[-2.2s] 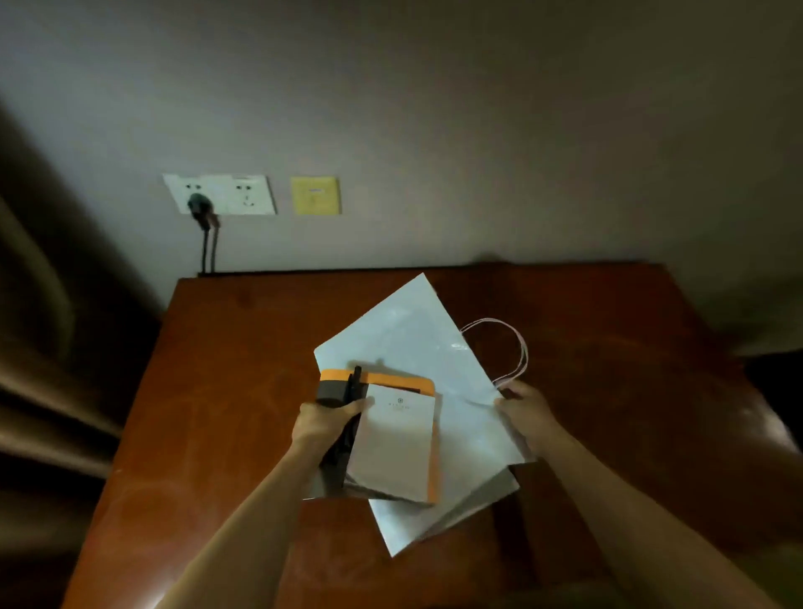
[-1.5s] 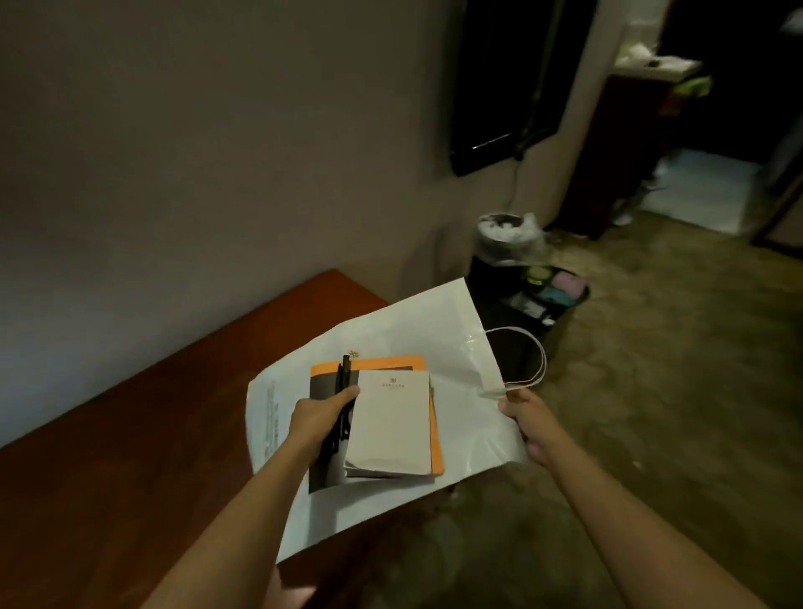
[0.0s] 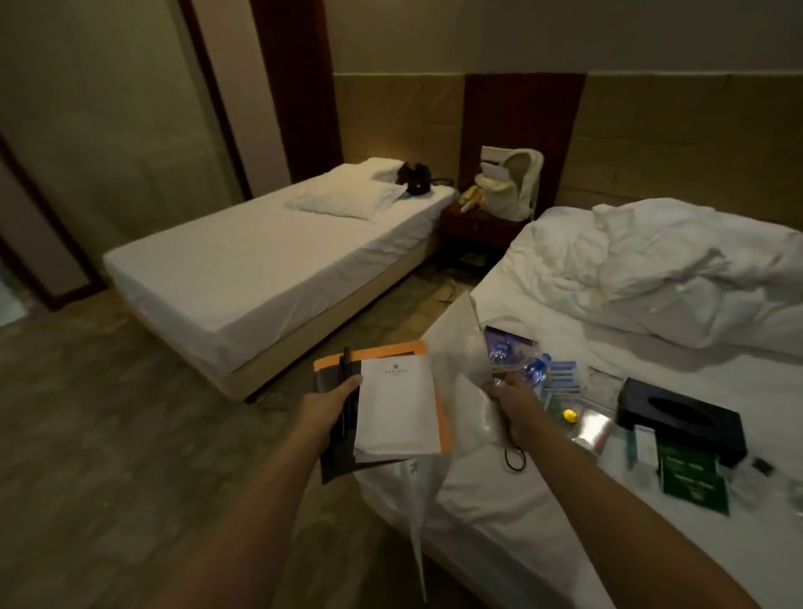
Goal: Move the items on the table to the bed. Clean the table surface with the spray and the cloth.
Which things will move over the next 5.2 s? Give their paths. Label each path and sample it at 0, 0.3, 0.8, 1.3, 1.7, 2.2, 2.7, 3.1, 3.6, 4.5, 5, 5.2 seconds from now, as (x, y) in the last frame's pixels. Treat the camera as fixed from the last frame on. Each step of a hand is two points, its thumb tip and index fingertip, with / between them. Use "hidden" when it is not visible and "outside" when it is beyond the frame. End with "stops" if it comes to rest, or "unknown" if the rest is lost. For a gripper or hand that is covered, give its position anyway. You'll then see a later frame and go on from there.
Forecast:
stack of notebooks with pens: (383, 409) (414, 321) (463, 254) (499, 325) (505, 350) (510, 332) (502, 291) (502, 291) hidden hidden hidden hidden
white paper bag: (462, 402) (482, 330) (511, 291) (535, 355) (540, 352) (540, 352) (540, 352) (540, 352) hidden hidden hidden hidden
left hand: (362, 373)/(349, 394) (402, 305)/(389, 325) (461, 262)/(450, 275) (497, 336)/(481, 346) (502, 360)/(478, 361) (502, 353)/(484, 346) (546, 339)/(546, 320) (599, 409)/(631, 386) outside unknown
right hand: (480, 389)/(474, 378) (507, 330)/(506, 320) (550, 314)/(551, 309) (570, 394)/(580, 397) (546, 401)/(554, 401) (550, 391)/(560, 391) (590, 369)/(604, 369) (640, 466)/(676, 481) outside unknown

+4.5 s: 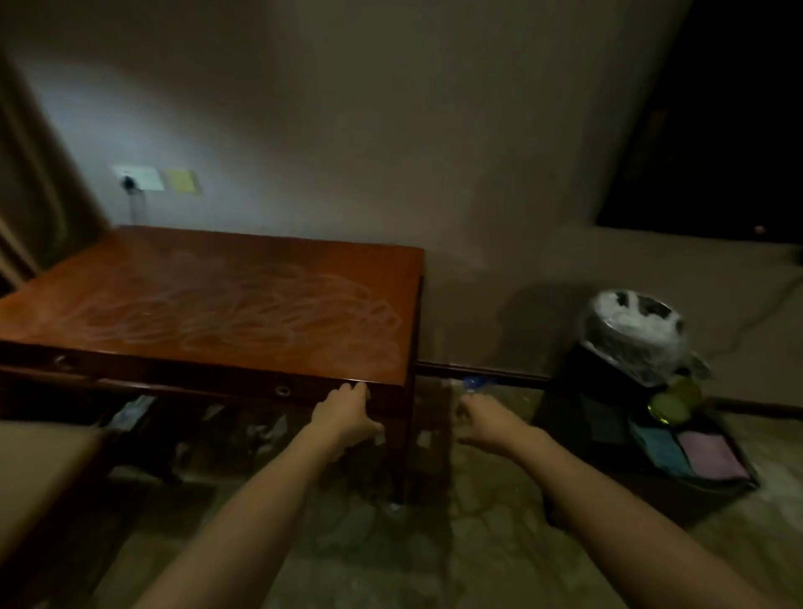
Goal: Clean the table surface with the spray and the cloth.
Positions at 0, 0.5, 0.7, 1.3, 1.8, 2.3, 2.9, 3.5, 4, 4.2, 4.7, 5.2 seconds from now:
green spray bottle: (673, 404) (673, 404) (673, 404) (673, 404) (673, 404) (674, 404) (719, 333) (480, 296) (328, 319) (296, 314) (231, 300) (218, 284)
left hand: (384, 424)/(370, 393) (565, 396)/(558, 374) (636, 391)/(626, 366) (701, 357)/(691, 339) (694, 378)/(681, 367) (679, 394)/(666, 383) (693, 310)/(666, 297) (463, 318)/(431, 298) (290, 361)/(259, 351) (272, 342)/(244, 331) (241, 303)/(221, 296) (212, 270)/(206, 264)
right hand: (452, 435)/(452, 415) (641, 444)/(648, 427) (717, 442)/(725, 429) (743, 379)/(752, 376) (706, 380)/(712, 371) (701, 377)/(698, 376) (741, 291)/(740, 294) (494, 246)/(490, 244) (312, 270)/(310, 269) (267, 264)/(270, 263) (206, 251)/(208, 253) (180, 239)/(185, 239)

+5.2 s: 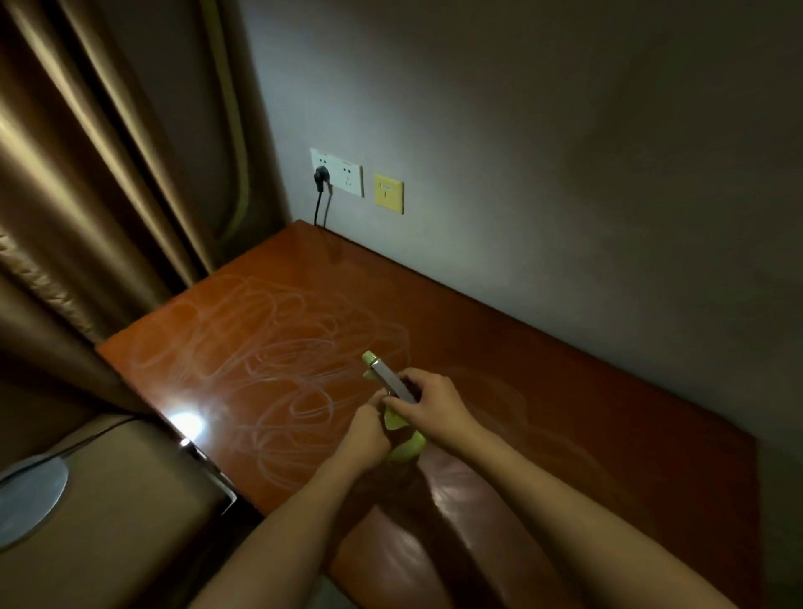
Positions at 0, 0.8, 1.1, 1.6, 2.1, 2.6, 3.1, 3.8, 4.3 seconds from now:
green spray bottle: (401, 421) (391, 405) (375, 404) (379, 381) (311, 395) (285, 397) (283, 337) (282, 321) (263, 353)
left hand: (407, 427)/(397, 397) (403, 427)/(391, 389) (392, 434)/(382, 387) (357, 435)/(344, 385) (144, 434)/(140, 397) (128, 380)/(135, 353) (162, 294)/(171, 284) (179, 288)/(187, 286) (138, 305)/(147, 301)
right hand: (380, 394)/(386, 382) (364, 406)/(382, 345) (345, 364)/(339, 345) (357, 326)/(354, 310) (250, 311)/(250, 313) (248, 313)/(242, 307) (258, 252)/(269, 262) (270, 246)/(278, 252) (240, 281)/(250, 286)

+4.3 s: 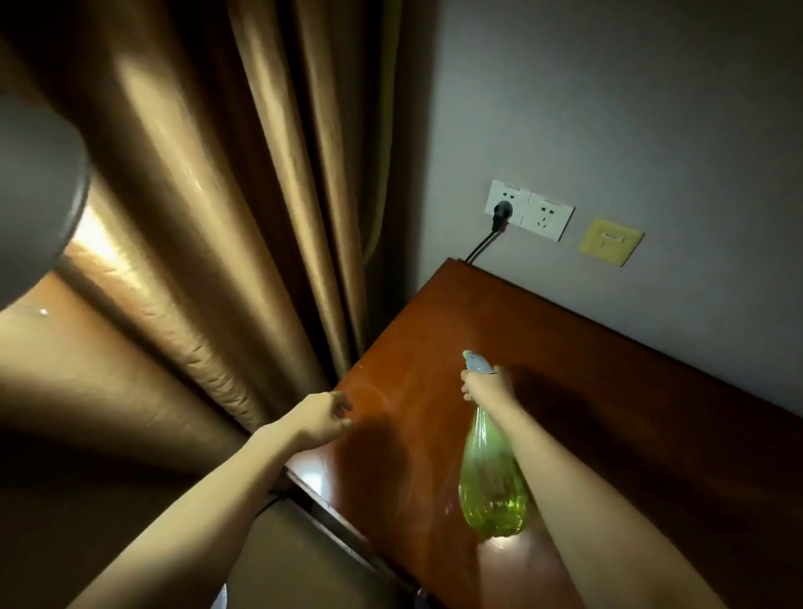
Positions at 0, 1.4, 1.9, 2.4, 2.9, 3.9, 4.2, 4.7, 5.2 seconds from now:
green spray bottle: (491, 467) outside outside outside (645, 608) (651, 527) (690, 562) outside outside
left hand: (351, 419)/(350, 405) (336, 604)/(328, 580) outside outside/(465, 593) (485, 483)/(475, 462) (526, 422)/(519, 421) (555, 436)/(548, 433) (583, 490)/(573, 473) (605, 599)/(592, 567)
right hand: (463, 376)/(467, 377) (480, 571)/(479, 592) outside (632, 577)/outside (613, 449)/(615, 476) (662, 410)/(655, 436) (695, 450)/(692, 456) (723, 514)/(708, 528) outside

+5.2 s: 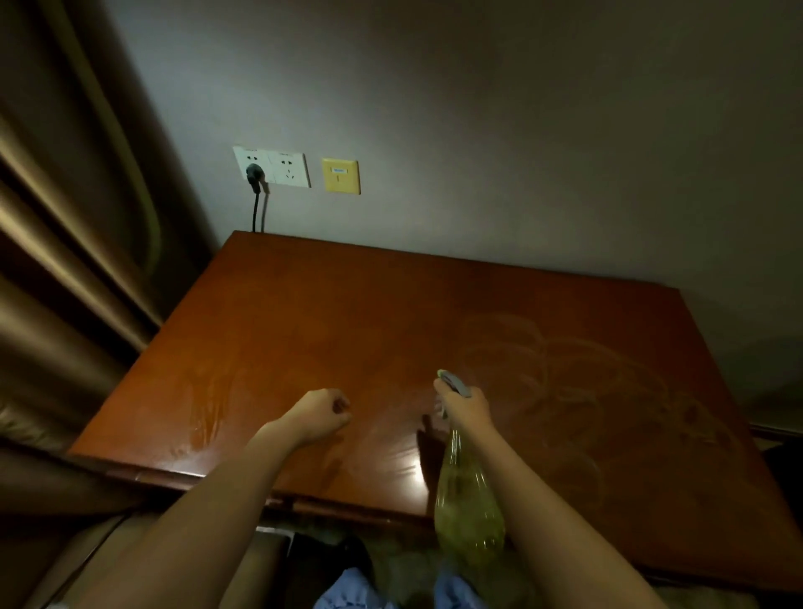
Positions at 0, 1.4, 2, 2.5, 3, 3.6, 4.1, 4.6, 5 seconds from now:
green spray bottle: (467, 492) outside (559, 562) (570, 454) (558, 386) (576, 416) (605, 483) (662, 576) outside
left hand: (349, 408)/(348, 396) (346, 518)/(346, 501) (417, 420)/(414, 410) (446, 374)/(441, 365) (439, 332)/(436, 328) (470, 346)/(469, 347) (487, 366)/(485, 362) (505, 408)/(499, 396) (510, 446)/(502, 431)
right hand: (436, 377)/(436, 395) (479, 521)/(478, 554) (525, 428)/(524, 451) (541, 350)/(544, 368) (535, 303)/(537, 317) (568, 330)/(565, 341) (582, 373)/(583, 388) (614, 431)/(614, 454) (624, 477)/(634, 515)

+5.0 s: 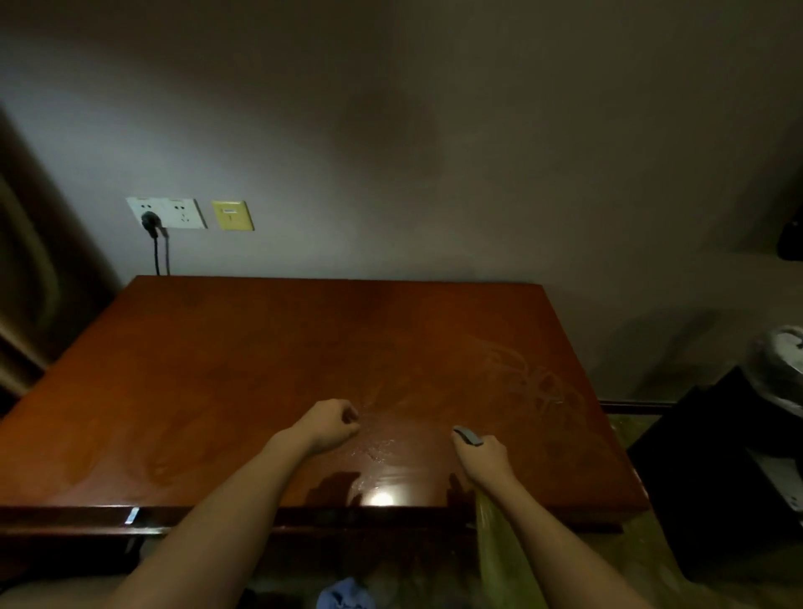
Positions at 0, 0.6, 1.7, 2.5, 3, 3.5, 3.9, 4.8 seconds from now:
green spray bottle: (504, 552) (483, 573) (556, 460) (535, 370) (567, 390) (642, 468) (717, 554) outside
left hand: (358, 418)/(357, 410) (342, 436)/(342, 429) (441, 373)/(438, 369) (438, 331)/(435, 333) (463, 337)/(456, 340) (506, 368)/(500, 370) (554, 416)/(544, 414) (541, 529)/(531, 525)
right hand: (455, 430)/(461, 459) (456, 490)/(457, 521) (525, 370)/(534, 390) (531, 311)/(528, 316) (571, 321)/(569, 335) (607, 379)/(606, 393) (652, 434)/(649, 447) (655, 527)/(665, 554)

